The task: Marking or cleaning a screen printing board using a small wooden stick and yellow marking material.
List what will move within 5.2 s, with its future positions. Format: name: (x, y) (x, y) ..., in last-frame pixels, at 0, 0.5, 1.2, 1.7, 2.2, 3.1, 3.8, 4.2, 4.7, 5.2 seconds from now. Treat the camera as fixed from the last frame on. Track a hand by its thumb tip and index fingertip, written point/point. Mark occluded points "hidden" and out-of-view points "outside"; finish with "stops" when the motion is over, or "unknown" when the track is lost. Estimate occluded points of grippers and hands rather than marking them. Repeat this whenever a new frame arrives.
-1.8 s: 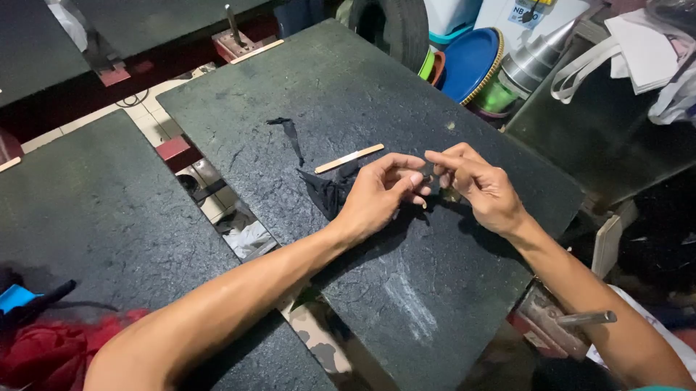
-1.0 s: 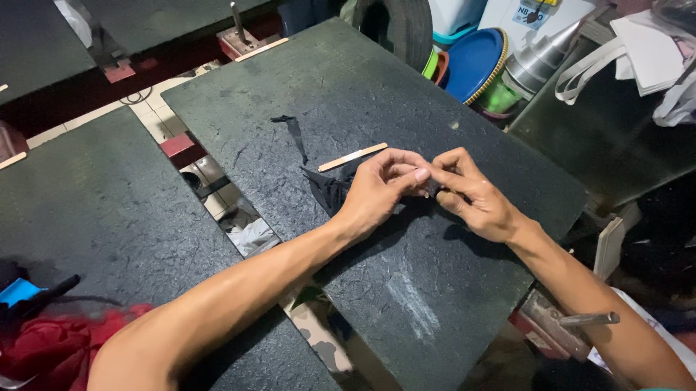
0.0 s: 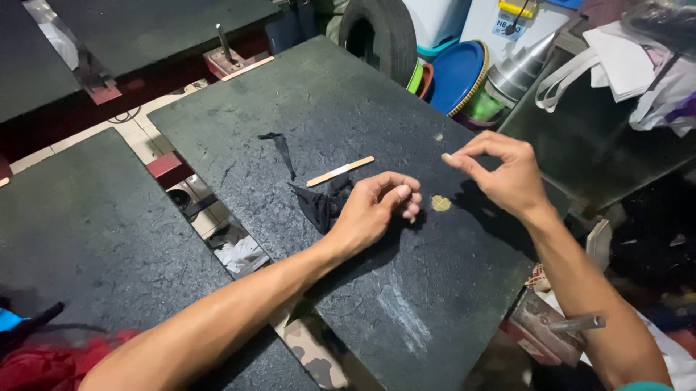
left hand: (406, 187)/(419, 183) (406, 173)/(404, 208) (410, 176)/(410, 207) (412, 179)/(413, 209) (412, 179)/(414, 210) (413, 180)/(415, 212) (381, 150)/(389, 181) (379, 149)/(387, 178) (401, 187)/(412, 177) (450, 252)/(450, 245)
right hand: (448, 160)/(451, 158) (447, 117)/(442, 112) (435, 116)/(443, 118) (442, 109)/(445, 119) (446, 102)/(445, 117) (436, 115)/(446, 120) (446, 111)/(451, 120) (440, 111)/(448, 118) (433, 118)/(439, 120) (445, 114)/(452, 119)

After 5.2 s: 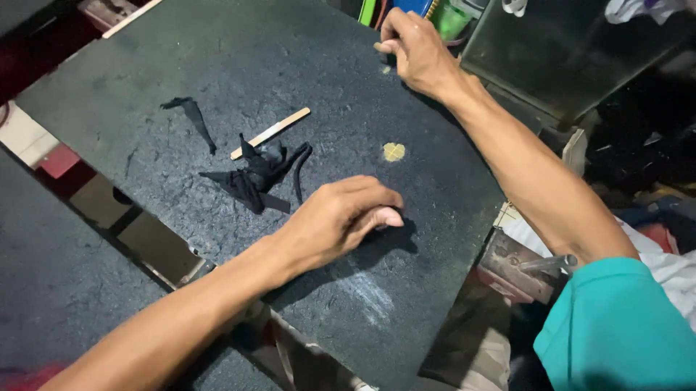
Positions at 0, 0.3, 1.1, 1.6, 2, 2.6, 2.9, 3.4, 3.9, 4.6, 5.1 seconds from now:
small dark wad of residue: hidden hidden (409, 216) (408, 218) (394, 202) hidden hidden hidden hidden hidden (408, 201)
left hand: (397, 218)/(399, 208) (387, 204)/(402, 197) (409, 233)/(416, 201) (403, 217)/(410, 204) (389, 198)/(409, 193) (390, 196)/(406, 208) (389, 196)/(406, 208) (389, 194)/(407, 205) (392, 194)/(407, 196) (397, 204)/(410, 199) (394, 198)/(413, 185)
right hand: (387, 39)/(395, 45) (387, 81)/(395, 80) (444, 235)/(416, 215) (440, 248)/(414, 200) (442, 327)/(430, 288) (439, 298)/(431, 297) (434, 310)/(435, 299) (448, 300)/(434, 295) (434, 282)/(436, 292) (452, 263)/(440, 281) (457, 215)/(423, 211)

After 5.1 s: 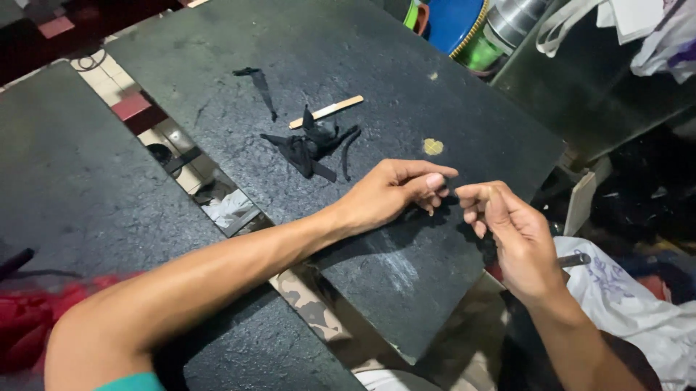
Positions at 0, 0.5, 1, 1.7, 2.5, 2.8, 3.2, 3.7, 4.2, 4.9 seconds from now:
small dark wad of residue: (449, 182) (438, 176) (428, 170) hidden hidden hidden (396, 133) hidden hidden hidden
left hand: (439, 177)/(455, 170) (439, 179)/(454, 170) (424, 159)/(441, 166) (414, 137)/(415, 146) (425, 149)/(420, 153) (422, 154)/(424, 152) (391, 125)/(408, 127) (363, 86)/(371, 111) (366, 92)/(375, 108) (319, 56)/(335, 54)
right hand: (494, 197)/(461, 194) (489, 197)/(445, 186) (472, 257)/(451, 233) (472, 303)/(455, 270) (440, 307)/(444, 243) (442, 302)/(442, 243) (416, 304)/(413, 243) (399, 289)/(388, 238) (396, 282)/(380, 252) (410, 318)/(390, 269)

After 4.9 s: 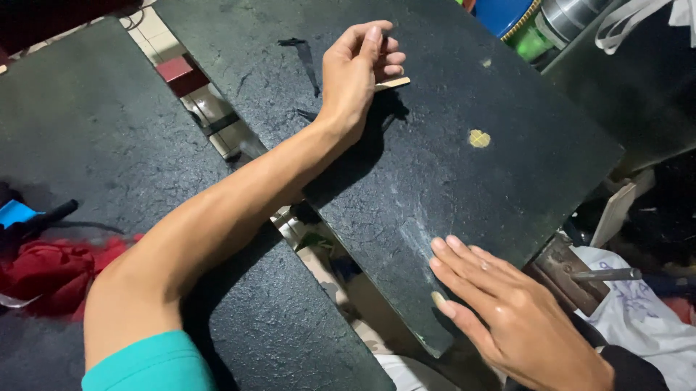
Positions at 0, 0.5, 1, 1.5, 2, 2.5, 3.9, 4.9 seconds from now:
left hand: (376, 29)/(392, 28) (380, 35)/(395, 49) (394, 39)/(401, 53) (399, 46)/(403, 57) (408, 52)/(412, 61) stops
right hand: (442, 309)/(427, 258) (432, 295)/(421, 242) (464, 320)/(461, 275) (493, 290)/(490, 250) (475, 265)/(466, 277) (478, 179)/(466, 189) (471, 172)/(459, 184) (455, 171)/(456, 179)

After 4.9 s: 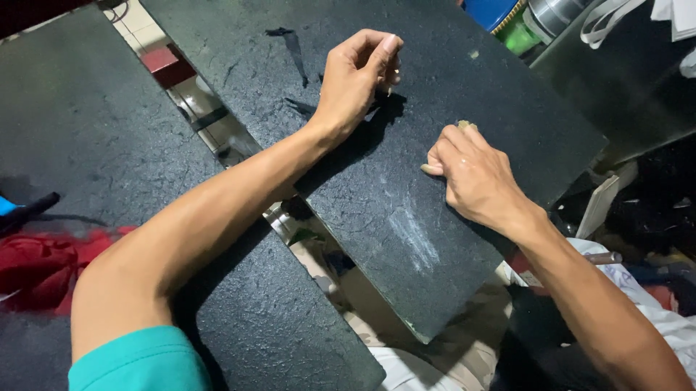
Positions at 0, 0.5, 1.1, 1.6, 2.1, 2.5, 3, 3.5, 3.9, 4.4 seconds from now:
small dark wad of residue: hidden hidden hidden hidden (452, 121) (460, 134) (466, 138) (466, 139) (466, 130) (464, 122)
left hand: (394, 40)/(401, 51) (394, 39)/(401, 48) (395, 41)/(401, 51) (433, 79)/(438, 68) (454, 131)/(465, 107) (461, 142)/(464, 123) (461, 135)/(462, 121) (465, 134)/(471, 123) (465, 134)/(469, 114) (465, 123)/(467, 104)
right hand: (443, 161)/(444, 169) (445, 159)/(444, 174) (434, 166)/(433, 163) (440, 160)/(445, 173) (488, 114)/(471, 138) (478, 114)/(462, 134) (473, 110)/(465, 130) (476, 108)/(466, 128) (475, 109)/(472, 122) (498, 108)/(468, 112)

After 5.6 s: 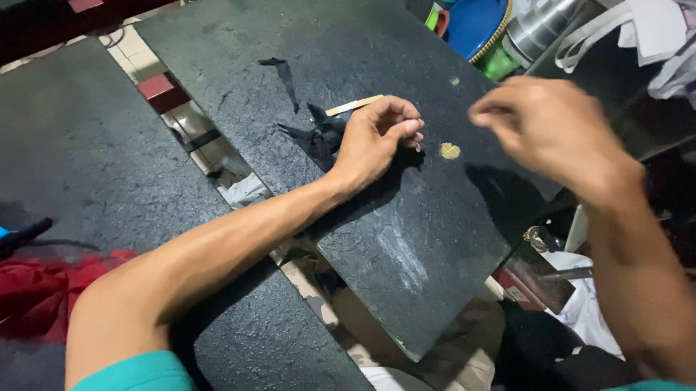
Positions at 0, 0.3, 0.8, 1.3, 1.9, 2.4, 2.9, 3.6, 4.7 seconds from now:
left hand: (417, 120)/(417, 121) (404, 106)/(410, 115) (410, 98)/(414, 123) (418, 110)/(416, 123) (418, 116)/(417, 121) stops
right hand: (482, 124)/(475, 117) (452, 137)/(449, 128) (443, 137)/(450, 139) (444, 129)/(456, 140) (448, 129)/(457, 143) (466, 117)/(457, 122) (447, 135)/(450, 135) (454, 133)/(457, 138) (460, 131)/(462, 143)

